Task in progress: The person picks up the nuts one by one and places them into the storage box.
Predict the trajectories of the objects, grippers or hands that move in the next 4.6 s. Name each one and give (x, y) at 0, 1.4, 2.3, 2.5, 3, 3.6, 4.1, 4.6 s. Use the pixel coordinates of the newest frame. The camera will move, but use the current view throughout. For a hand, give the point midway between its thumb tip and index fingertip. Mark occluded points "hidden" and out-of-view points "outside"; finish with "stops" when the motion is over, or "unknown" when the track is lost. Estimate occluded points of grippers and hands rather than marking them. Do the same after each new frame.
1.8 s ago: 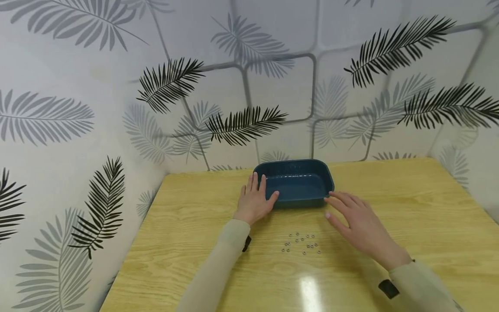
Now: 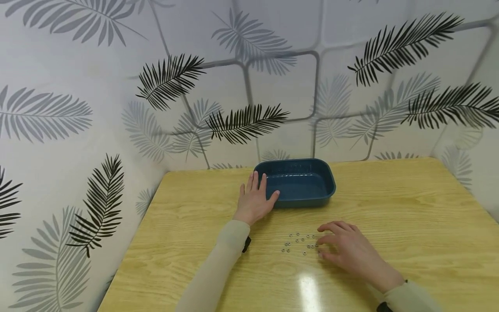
small silver hex nut: (320, 252) (320, 252) (320, 252) (318, 253) (318, 253) (316, 247) (315, 241) (315, 233)
right hand: (313, 243) (313, 249) (312, 249) (313, 249) (313, 249) (313, 241) (311, 236) (311, 228)

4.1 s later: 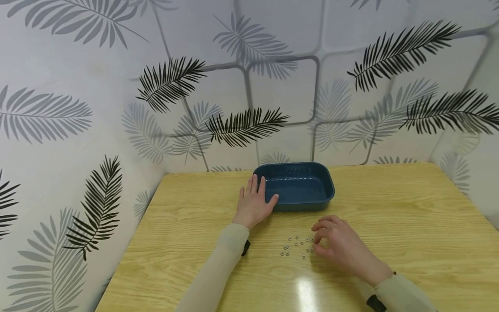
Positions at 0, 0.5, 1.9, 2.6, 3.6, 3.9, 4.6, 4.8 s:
small silver hex nut: (314, 244) (315, 237) (312, 213) (309, 206) (303, 193) (300, 190) (298, 185) (297, 185)
right hand: (310, 239) (310, 232) (309, 210) (307, 202) (300, 191) (299, 189) (296, 183) (295, 182)

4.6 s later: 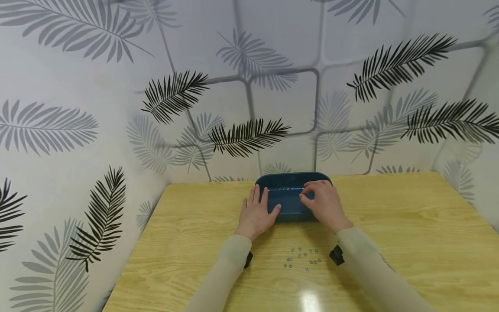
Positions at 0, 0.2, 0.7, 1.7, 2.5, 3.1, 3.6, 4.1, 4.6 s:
right hand: (298, 192) (298, 191) (296, 192) (295, 194) (298, 190) (306, 198) (313, 203) (319, 213) (320, 227)

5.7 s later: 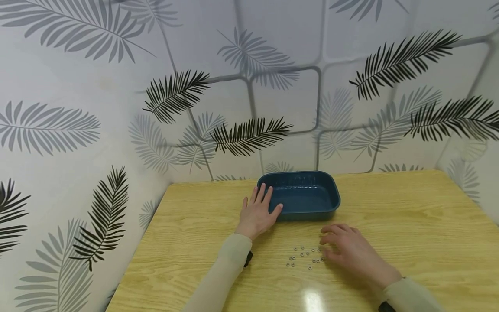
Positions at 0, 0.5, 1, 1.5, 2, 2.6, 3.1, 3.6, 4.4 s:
small silver hex nut: (319, 250) (319, 250) (319, 250) (318, 251) (318, 251) (319, 248) (318, 243) (318, 236) (316, 226)
right hand: (317, 242) (316, 246) (314, 246) (313, 245) (314, 244) (315, 241) (314, 237) (314, 232) (313, 223)

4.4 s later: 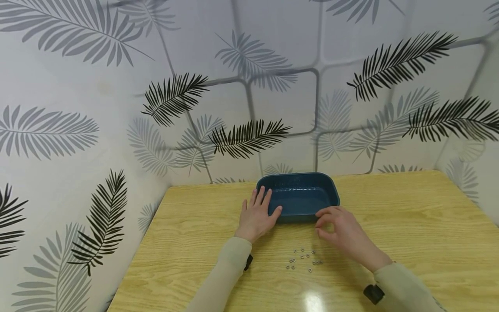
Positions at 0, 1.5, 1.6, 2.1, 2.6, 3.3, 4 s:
small silver hex nut: (316, 228) (307, 202) (306, 202) (302, 200) (299, 198) (297, 200) hidden
right hand: (313, 225) (304, 200) (303, 200) (300, 198) (297, 195) stops

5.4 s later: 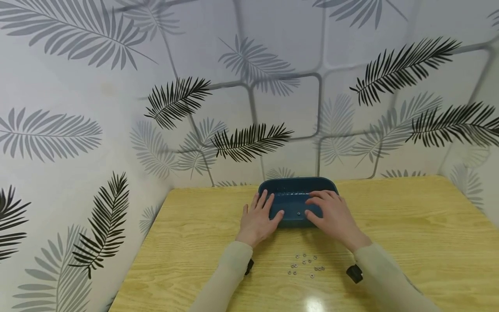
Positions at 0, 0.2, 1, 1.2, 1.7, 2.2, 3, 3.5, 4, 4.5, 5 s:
right hand: (303, 204) (303, 206) (306, 215) (307, 219) (308, 229) (314, 237) (323, 252) (320, 261) stops

